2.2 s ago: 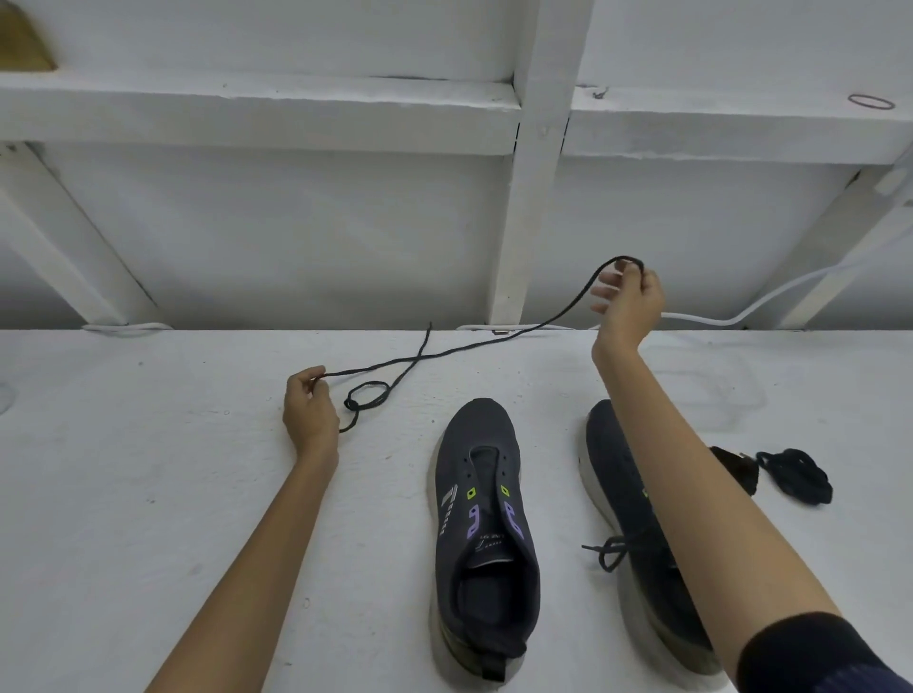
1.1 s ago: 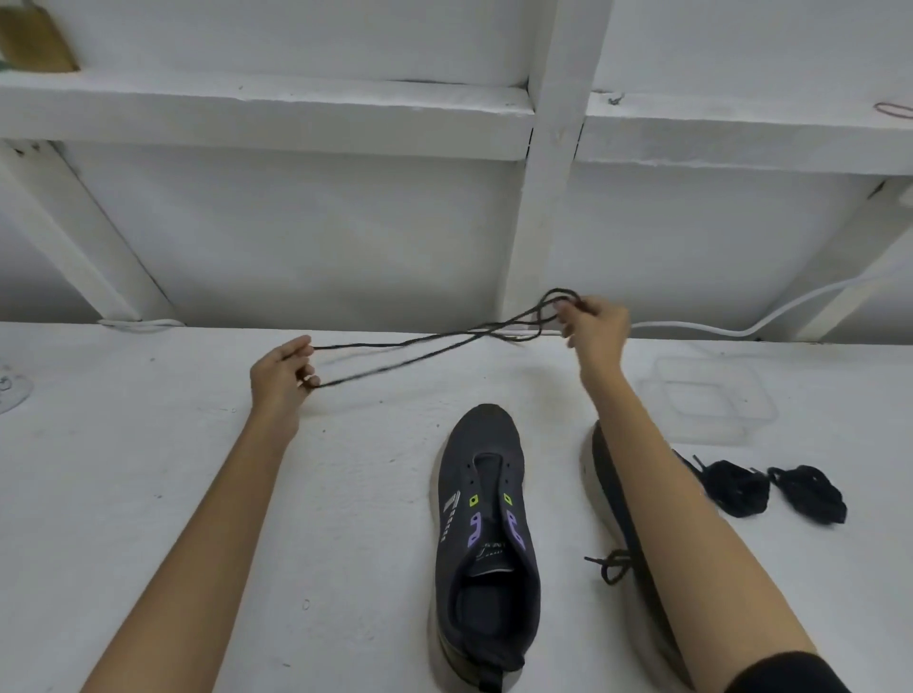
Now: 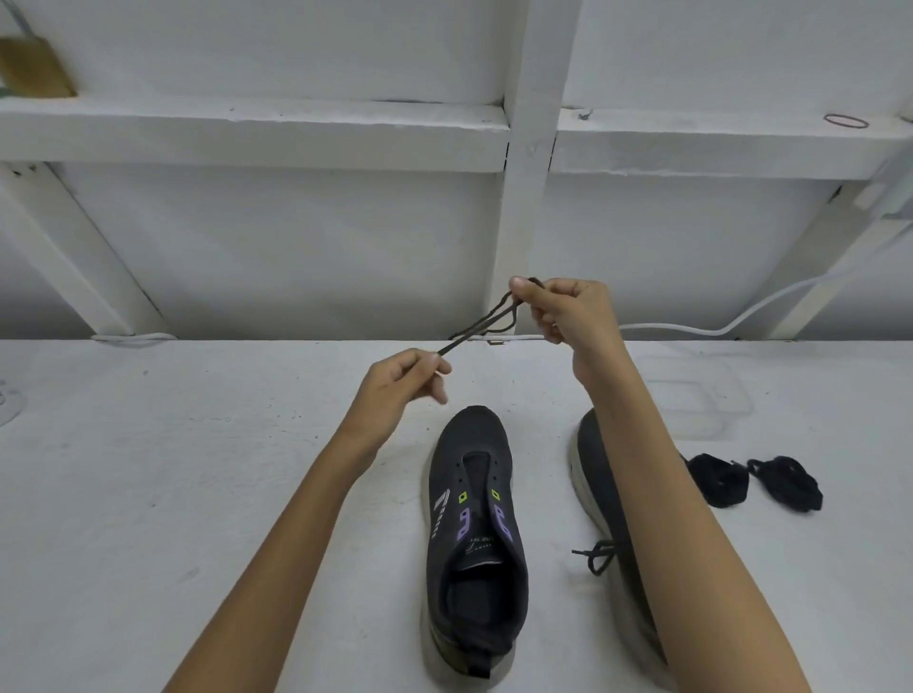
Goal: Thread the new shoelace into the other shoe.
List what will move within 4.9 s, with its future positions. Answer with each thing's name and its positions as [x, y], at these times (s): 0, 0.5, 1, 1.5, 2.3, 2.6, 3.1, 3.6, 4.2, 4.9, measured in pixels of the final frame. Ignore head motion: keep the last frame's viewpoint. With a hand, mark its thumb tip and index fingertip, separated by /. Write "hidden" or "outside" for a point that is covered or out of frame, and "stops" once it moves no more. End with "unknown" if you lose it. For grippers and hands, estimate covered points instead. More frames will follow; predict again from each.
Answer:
long black shoelace: [488, 320] [482, 335] [494, 353] [496, 368] [496, 372] [504, 371] [497, 377] stops
left hand: [434, 355]/[449, 373] [353, 411]/[377, 386] [408, 445]/[424, 455] [452, 453]/[459, 464] [482, 467]/[490, 461] [483, 468]/[491, 464] [480, 474]/[488, 470] [469, 461]/[465, 455] [434, 447]/[443, 463] [438, 446]/[440, 457]
right hand: [513, 281]/[517, 302] [570, 299]/[572, 342] [533, 404]/[512, 406] [508, 461]/[507, 465] [520, 449]/[506, 450] [480, 453]/[499, 458] [489, 468]/[494, 450] [475, 457]/[477, 457] [467, 464]/[470, 464] [461, 464]/[460, 456]

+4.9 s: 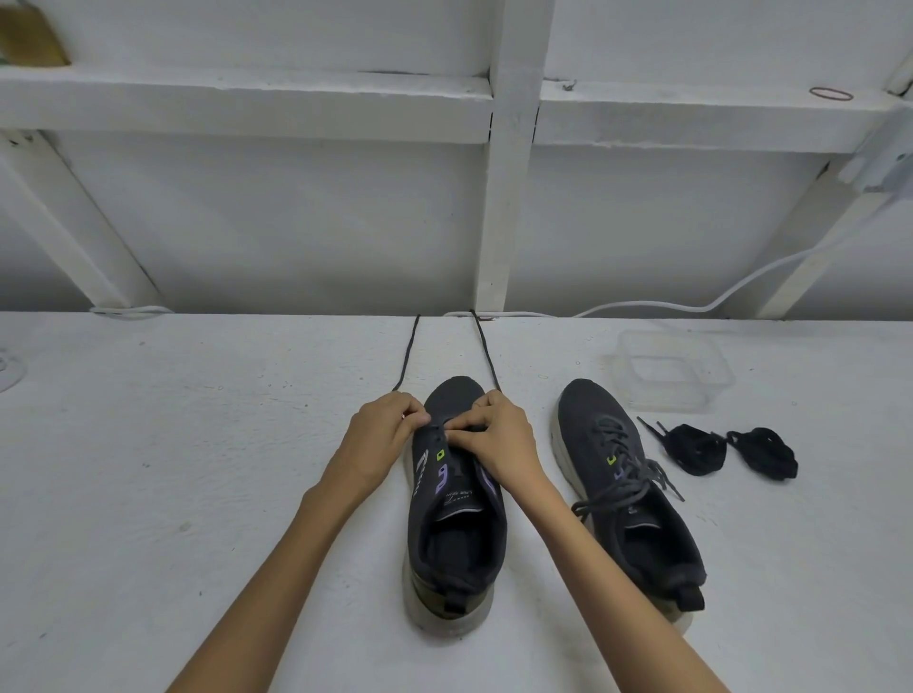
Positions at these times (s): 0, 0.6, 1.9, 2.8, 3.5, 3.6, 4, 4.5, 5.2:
long black shoelace: [485, 349] [485, 350] [483, 351] [475, 345] [476, 340] [474, 333] [449, 322] [430, 348] [454, 290]
left hand: [422, 411]/[423, 422] [427, 405]/[421, 417] [452, 437]/[451, 420] [447, 424]/[450, 421] [475, 426]/[467, 407] [477, 423]/[467, 410] [474, 423]/[469, 408] [474, 407]/[470, 417] [476, 415]/[475, 411]
right hand: [443, 429]/[443, 422] [445, 429]/[443, 422] [465, 427]/[457, 423] [454, 405]/[445, 394] [454, 393]/[445, 395] [449, 377]/[440, 380] [450, 222]/[447, 222] [452, 369]/[478, 394] [443, 210]/[446, 220]

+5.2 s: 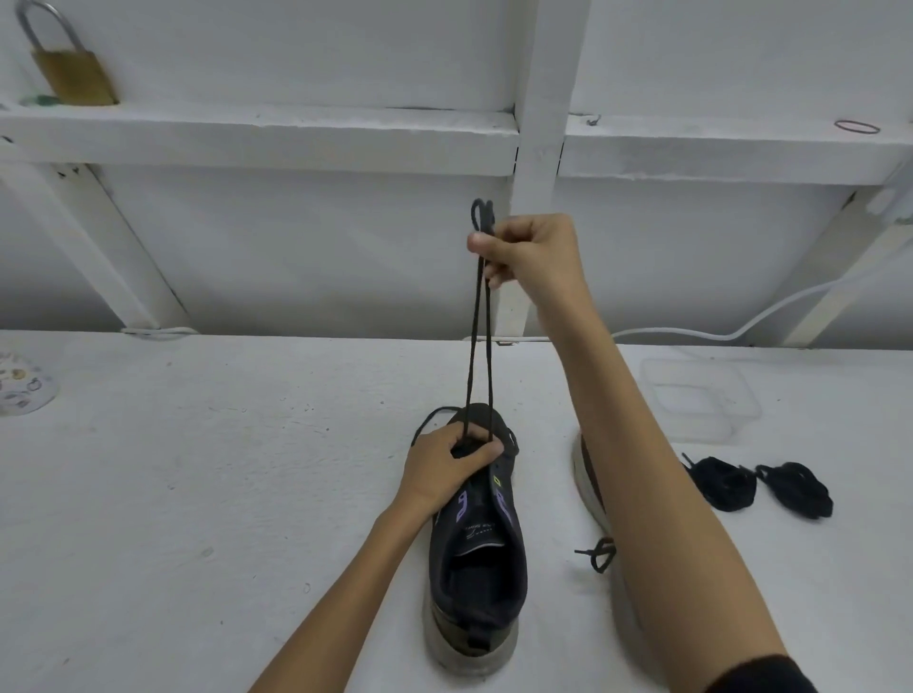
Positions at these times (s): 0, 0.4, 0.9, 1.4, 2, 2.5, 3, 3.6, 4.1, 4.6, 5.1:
long black shoelace: [481, 321] [454, 370] [483, 379] [480, 382] [490, 375] [483, 358] [479, 332] [494, 374] [470, 458] [456, 468] [465, 456]
left hand: [499, 444]/[498, 440] [497, 438]/[495, 444] [495, 441]/[497, 442] [485, 395]/[489, 398] [503, 454]/[487, 411] [504, 465]/[474, 408] [504, 465]/[474, 414] [399, 390]/[392, 364] [310, 470]/[295, 431] [446, 407]/[450, 406] [423, 416]/[445, 415]
right hand: [471, 244]/[475, 253] [517, 426]/[524, 426] [523, 346]/[510, 331] [481, 432]/[484, 433] [460, 419]/[486, 423] [474, 312]/[483, 321] [469, 250]/[476, 265] [566, 334]/[553, 301] [564, 420]/[571, 415] [496, 367]/[492, 361] [506, 391]/[487, 382]

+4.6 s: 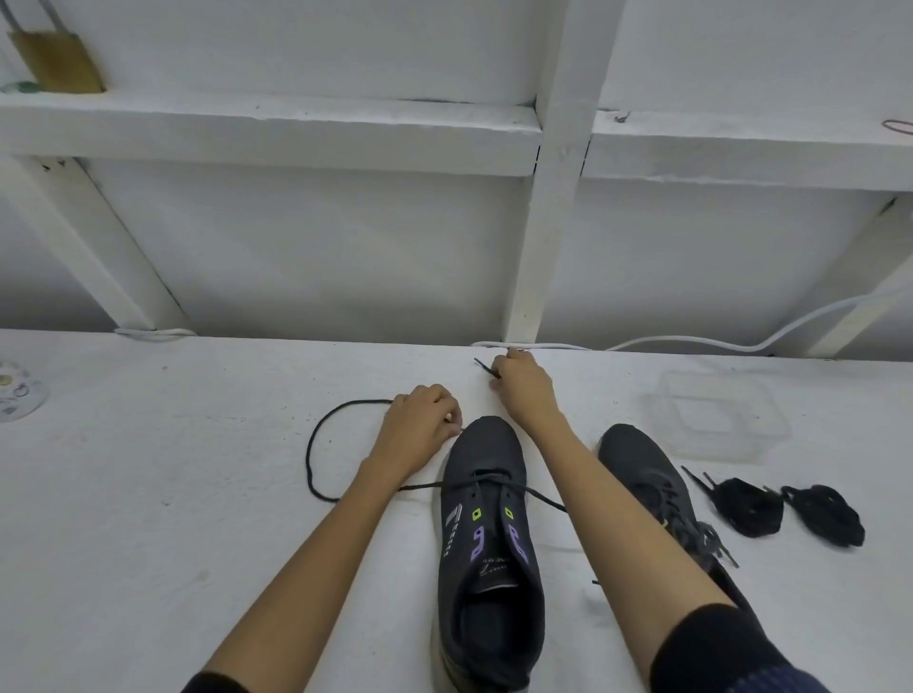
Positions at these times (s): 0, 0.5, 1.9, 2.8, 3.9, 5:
long black shoelace: [464, 481] [478, 479] [498, 484] [469, 483] [478, 475] [511, 487]
left hand: [455, 419]/[458, 417] [432, 434]/[456, 434] [501, 496]/[507, 492] [441, 463]/[453, 474] [462, 487]/[469, 491] [495, 504]/[484, 482]
right hand: [507, 375]/[503, 368] [523, 411]/[503, 403] [493, 504]/[517, 490] [490, 484]/[491, 487] [473, 495]/[470, 485] [511, 456]/[511, 464]

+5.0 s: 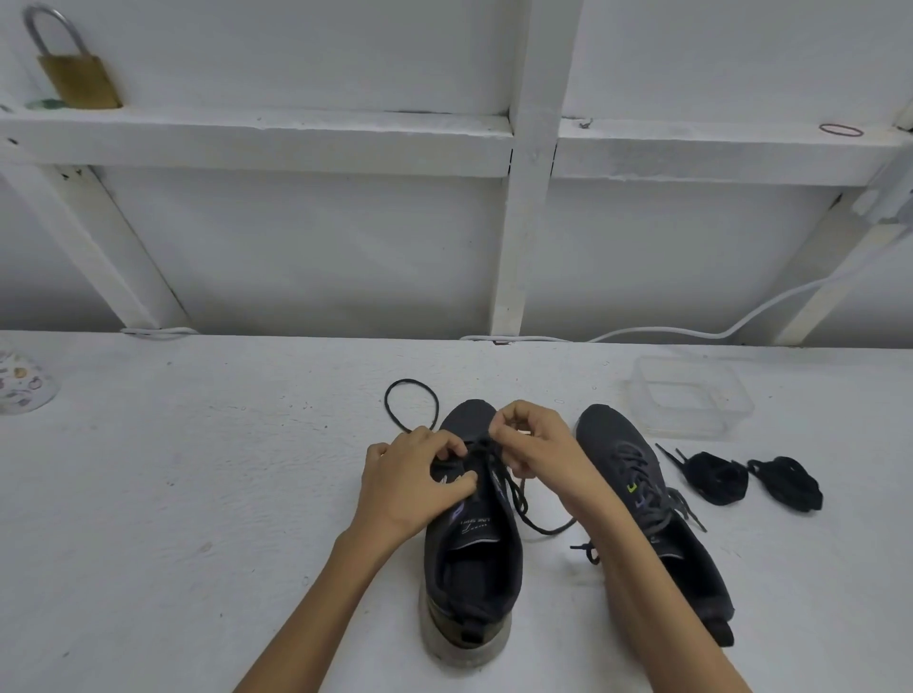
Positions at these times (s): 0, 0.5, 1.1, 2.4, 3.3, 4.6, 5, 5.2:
long black shoelace: [492, 457] [487, 453] [491, 456] [480, 375] [480, 423] [482, 373] [480, 367] [490, 362]
left hand: [477, 471]/[468, 454] [467, 436]/[475, 441] [491, 461]/[491, 441] [498, 450]/[497, 439] [503, 448]/[498, 437] [513, 471]/[496, 420] [511, 472]/[476, 424] [501, 441]/[483, 424]
right hand: [491, 429]/[491, 435] [470, 439]/[468, 431] [475, 426]/[471, 423] [481, 285]/[484, 281] [475, 400]/[481, 409] [468, 390]/[474, 404] [468, 373]/[466, 388] [464, 379]/[477, 375]

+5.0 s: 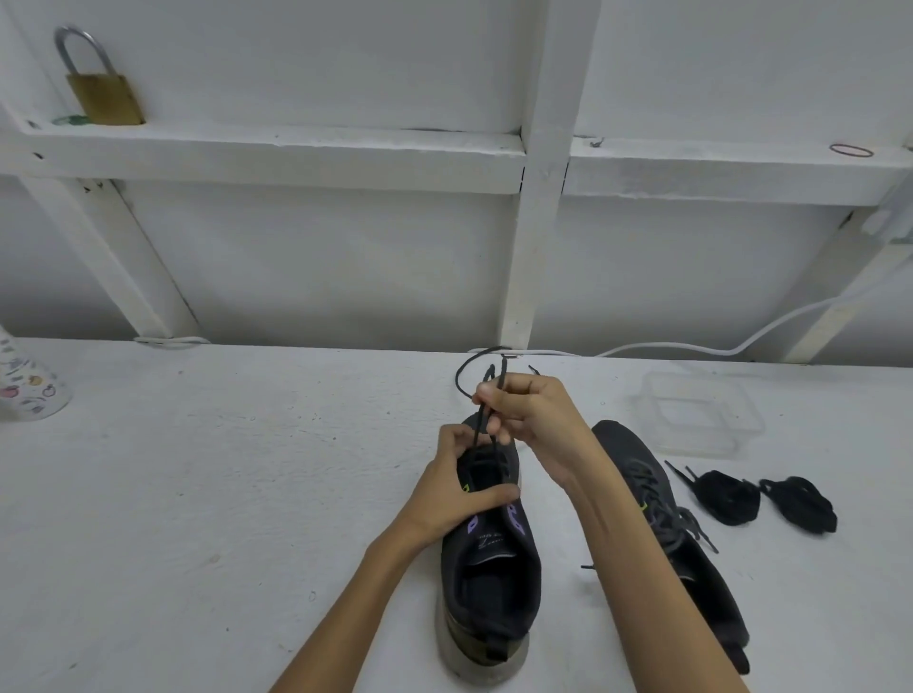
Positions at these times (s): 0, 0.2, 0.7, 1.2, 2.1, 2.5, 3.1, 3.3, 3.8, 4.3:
long black shoelace: [491, 383] [500, 378] [514, 425] [489, 473] [491, 465] [485, 470] stops
left hand: [521, 490]/[486, 440] [511, 458]/[493, 440] [409, 420]/[399, 399] [370, 440]/[353, 404] [432, 397]/[444, 399] [447, 484]/[459, 469] [463, 489]/[472, 479] [460, 490]/[470, 482] [458, 495]/[462, 487] [462, 491]/[470, 490]
right hand: [479, 389]/[476, 404] [475, 395]/[488, 391] [589, 393]/[569, 364] [546, 395]/[552, 391] [490, 337]/[487, 333] [519, 489]/[513, 489] [521, 484]/[525, 491] [517, 487]/[520, 494] [489, 487]/[485, 491] [485, 500]/[473, 493]

